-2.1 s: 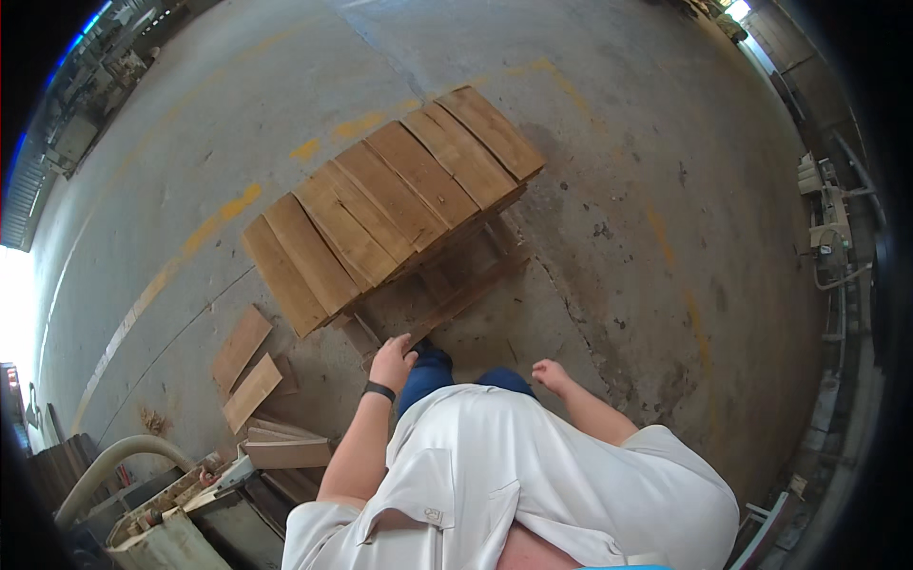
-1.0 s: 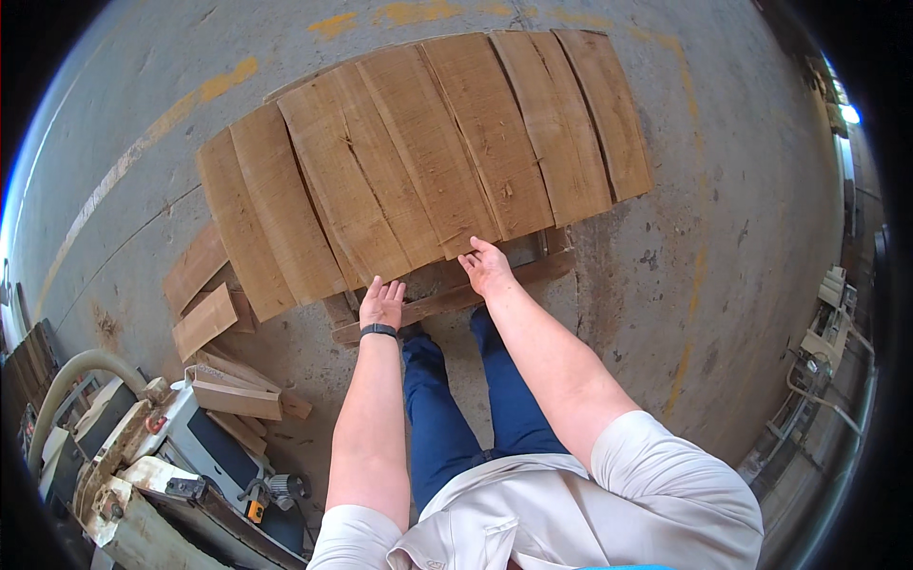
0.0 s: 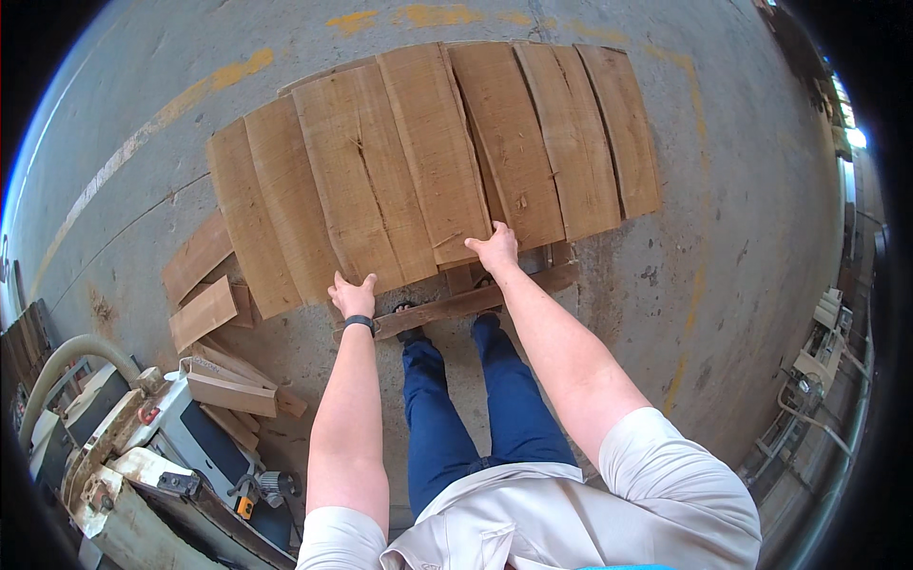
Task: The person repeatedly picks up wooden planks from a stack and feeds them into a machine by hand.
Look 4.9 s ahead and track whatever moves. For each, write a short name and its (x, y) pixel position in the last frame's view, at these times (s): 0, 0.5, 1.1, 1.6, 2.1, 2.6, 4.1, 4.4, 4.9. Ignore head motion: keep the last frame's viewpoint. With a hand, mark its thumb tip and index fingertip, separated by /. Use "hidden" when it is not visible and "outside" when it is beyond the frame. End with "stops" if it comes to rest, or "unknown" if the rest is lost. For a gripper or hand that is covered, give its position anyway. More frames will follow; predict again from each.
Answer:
wide wooden plank with a long center crack: (364, 174) (346, 192) (312, 342) (339, 487) outside outside outside outside outside
narrow wooden plank: (438, 150) (453, 162) (522, 321) (518, 360) (416, 464) (255, 564) (204, 547) stops
left hand: (372, 280)/(334, 276) (365, 296)/(352, 290) (320, 401)/(307, 404) (350, 488)/(347, 473) outside/(326, 569) outside (267, 556)/(248, 556) (261, 555)/(243, 555) (249, 555)/(231, 553)
right hand: (469, 244)/(498, 222) (503, 265)/(510, 251) (553, 399)/(561, 385) (537, 401)/(537, 382) (480, 482)/(474, 460) (317, 569)/(301, 550) (230, 531)/(213, 532) (218, 528)/(203, 528) (208, 529)/(194, 532)

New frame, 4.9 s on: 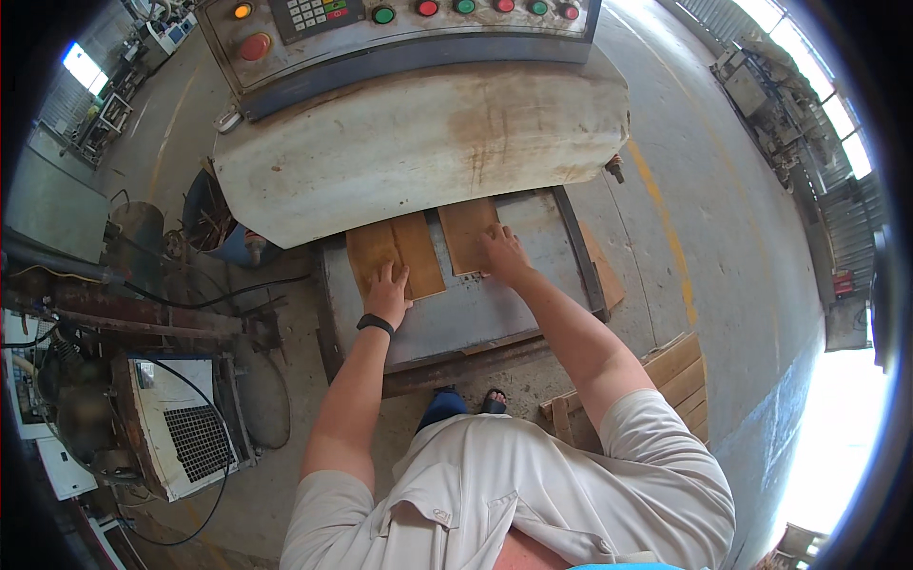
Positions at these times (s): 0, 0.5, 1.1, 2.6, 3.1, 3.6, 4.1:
wide wooden plank with a long center crack: (395, 254) (400, 239) (401, 234) hidden hidden hidden hidden
narrow wooden plank: (468, 235) (465, 223) (469, 211) hidden hidden hidden hidden
left hand: (409, 304)/(406, 268) (404, 279)/(402, 245) (463, 303)/(469, 280) (594, 460)/(594, 452) (643, 483)/(643, 473) (637, 496)/(638, 476) (644, 486)/(641, 478)
right hand: (489, 272)/(479, 237) (480, 253)/(479, 231) (558, 387)/(560, 379) (540, 561)/(540, 560) (603, 552)/(603, 551) (638, 523)/(644, 526) (641, 522)/(640, 526)

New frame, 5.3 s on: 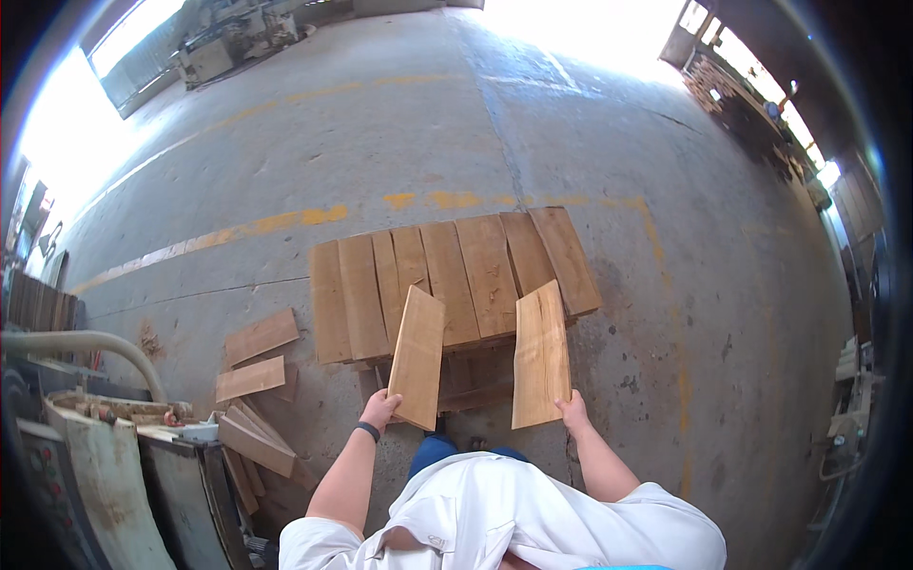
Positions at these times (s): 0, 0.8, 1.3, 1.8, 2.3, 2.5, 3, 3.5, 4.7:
narrow wooden plank: (418, 356) (308, 507) outside outside outside outside outside outside (194, 569)
wide wooden plank with a dark split: (541, 356) (403, 422) (264, 514) (234, 531) (204, 532) (201, 528) (196, 524) (198, 498) (183, 529)
left hand: (400, 396)/(403, 394) (350, 553)/(343, 543) outside outside outside outside outside outside outside/(219, 566)
right hand: (556, 400)/(561, 394) (482, 456)/(472, 440) (326, 527)/(320, 514) (272, 531)/(270, 517) (271, 535)/(236, 527) (262, 526)/(236, 529) (257, 529)/(232, 533) (257, 513)/(250, 506) (212, 519)/(201, 521)

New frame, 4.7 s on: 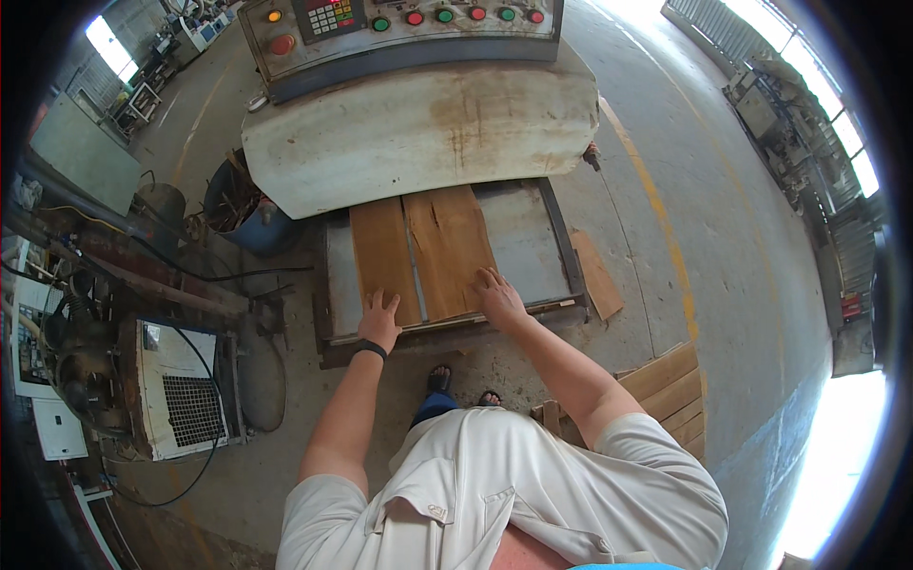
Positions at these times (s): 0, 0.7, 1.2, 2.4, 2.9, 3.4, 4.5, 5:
narrow wooden plank: (384, 259) (380, 237) (378, 227) hidden hidden hidden hidden hidden
wide wooden plank with a dark split: (451, 251) (440, 227) (434, 216) (450, 220) (450, 220) hidden hidden hidden
left hand: (396, 330)/(397, 296) (391, 290)/(390, 255) (388, 267)/(388, 235) (554, 369)/(560, 359) unknown
right hand: (483, 303)/(472, 282) (468, 257)/(457, 239) (461, 239)/(454, 219) (487, 501)/(497, 496) (472, 531)/(497, 510) (595, 558)/(601, 528) (627, 556)/(624, 554) (628, 560)/(626, 568)

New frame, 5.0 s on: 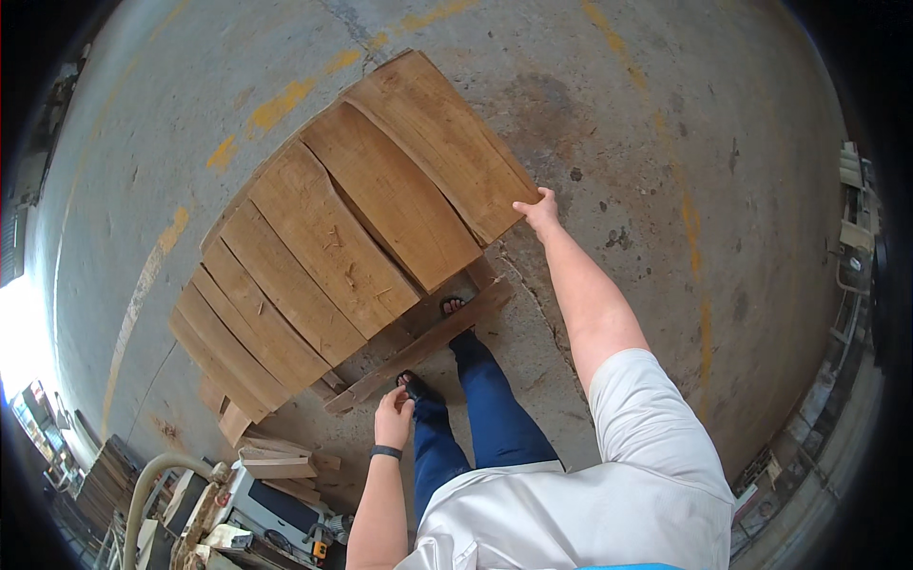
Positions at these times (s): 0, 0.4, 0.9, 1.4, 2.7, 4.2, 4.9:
wide wooden plank with a wavy edge: (445, 145) (448, 148) (391, 244) (351, 339) (295, 457) outside outside
wooden plank with a rough bark edge: hidden hidden (459, 141) (445, 147) (487, 371) outside outside
left hand: (411, 403)/(404, 389) (418, 375)/(413, 361) (392, 351)/(397, 339) (342, 441)/(333, 422) (320, 479)/(311, 468) outside outside
right hand: (516, 206)/(542, 188) (523, 210)/(534, 206) (422, 354)/(418, 342) (501, 226)/(526, 208) (532, 392)/(539, 372) (425, 569)/(407, 556) outside

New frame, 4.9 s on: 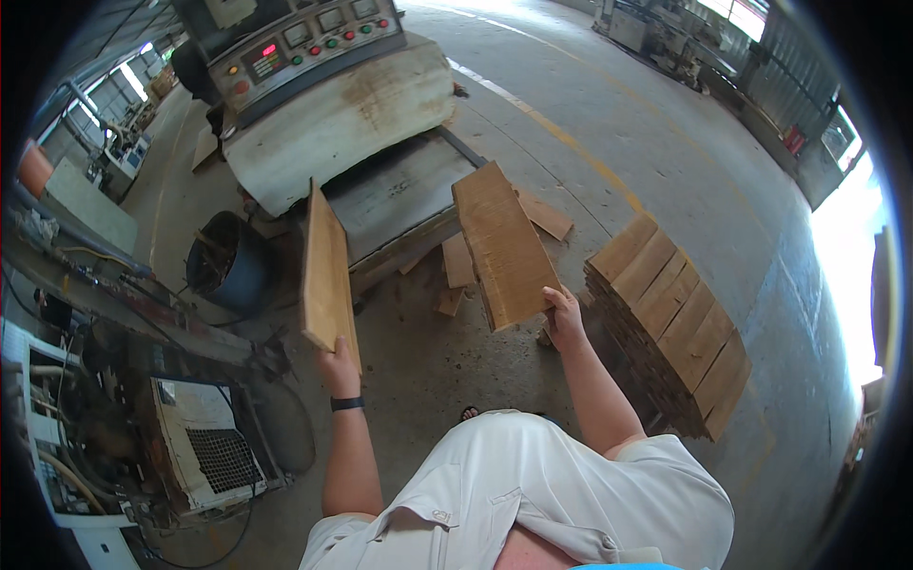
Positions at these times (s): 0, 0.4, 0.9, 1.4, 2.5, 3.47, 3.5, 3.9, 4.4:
wide wooden plank with a wavy edge: (328, 278) (345, 270) (358, 227) (357, 213) (338, 193) (333, 178) (333, 178) (333, 178) hidden
wooden plank with a rough bark edge: (505, 245) (453, 214) (427, 194) (414, 183) (381, 165) (379, 161) (378, 158) (379, 149) hidden
left hand: (343, 338)/(330, 329) (374, 334)/(372, 300) (395, 301)/(390, 271) (397, 284)/(382, 253) (365, 234)/(355, 210) (369, 210)/(361, 196) (371, 209)/(365, 197) (435, 237)/(440, 225) (508, 121)/(513, 121)
right hand: (547, 290)/(542, 282) (491, 279)/(480, 251) (459, 273)/(437, 249) (459, 244)/(439, 218) (397, 182)/(393, 169) (387, 170)/(394, 167) (385, 168)/(392, 164) (408, 188)/(407, 181) (531, 368)/(539, 367)

